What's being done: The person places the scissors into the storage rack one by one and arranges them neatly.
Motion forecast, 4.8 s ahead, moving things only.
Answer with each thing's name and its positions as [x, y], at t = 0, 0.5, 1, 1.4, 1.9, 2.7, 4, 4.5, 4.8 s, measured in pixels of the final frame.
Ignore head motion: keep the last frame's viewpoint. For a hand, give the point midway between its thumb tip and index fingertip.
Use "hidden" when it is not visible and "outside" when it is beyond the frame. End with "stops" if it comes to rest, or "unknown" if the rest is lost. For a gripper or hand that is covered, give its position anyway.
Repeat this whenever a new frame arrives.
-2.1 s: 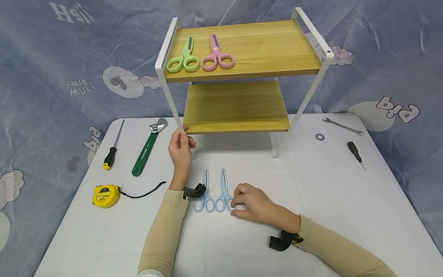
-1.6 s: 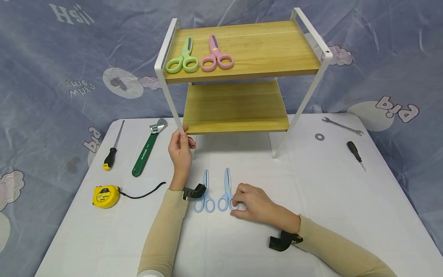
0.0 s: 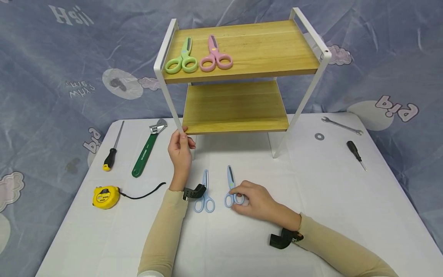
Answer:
light blue scissors: [233, 189] [234, 190] [233, 191] [232, 191] [231, 192] [238, 179] [272, 124] [271, 86] [260, 64]
right hand: [236, 201] [236, 200] [236, 204] [236, 203] [237, 204] [247, 191] [289, 132] [288, 94] [273, 72]

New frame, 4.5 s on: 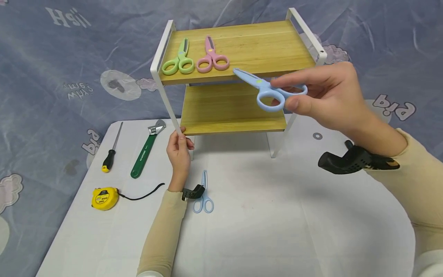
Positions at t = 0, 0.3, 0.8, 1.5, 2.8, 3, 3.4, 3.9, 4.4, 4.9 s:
light blue scissors: [267, 87] [256, 64] [246, 51] [247, 50] [242, 52] stops
right hand: [284, 94] [269, 72] [250, 59] [250, 55] [248, 57] [248, 57] [249, 56] [250, 54] [255, 49] [254, 59]

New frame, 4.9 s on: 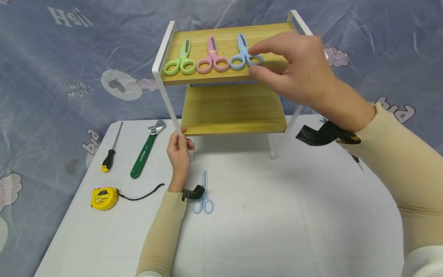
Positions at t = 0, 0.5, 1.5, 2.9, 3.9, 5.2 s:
light blue scissors: [204, 195] [204, 195] [204, 195] [204, 195] [203, 195] [212, 189]
right hand: [256, 61] [244, 96] [232, 172] [216, 202] [209, 217] [227, 203]

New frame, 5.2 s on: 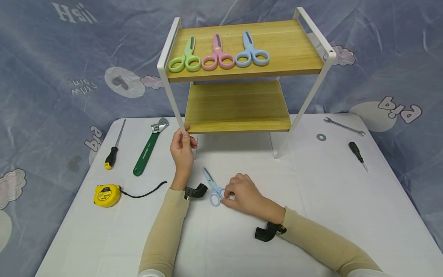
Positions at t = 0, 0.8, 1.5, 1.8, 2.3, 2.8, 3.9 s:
light blue scissors: [215, 188] [230, 180] [238, 176] [239, 175] [237, 176] [235, 177] [264, 162]
right hand: [230, 202] [242, 197] [251, 190] [248, 184] [245, 186] [241, 186] [275, 172]

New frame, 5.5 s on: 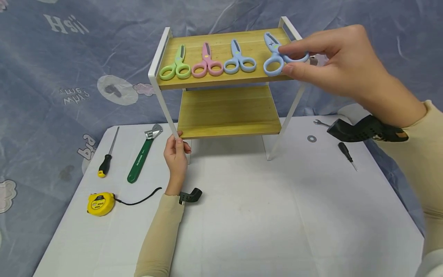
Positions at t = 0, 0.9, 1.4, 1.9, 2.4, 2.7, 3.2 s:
light blue scissors: [279, 55] [275, 53] [270, 53] stops
right hand: [290, 62] [284, 56] [280, 60] stops

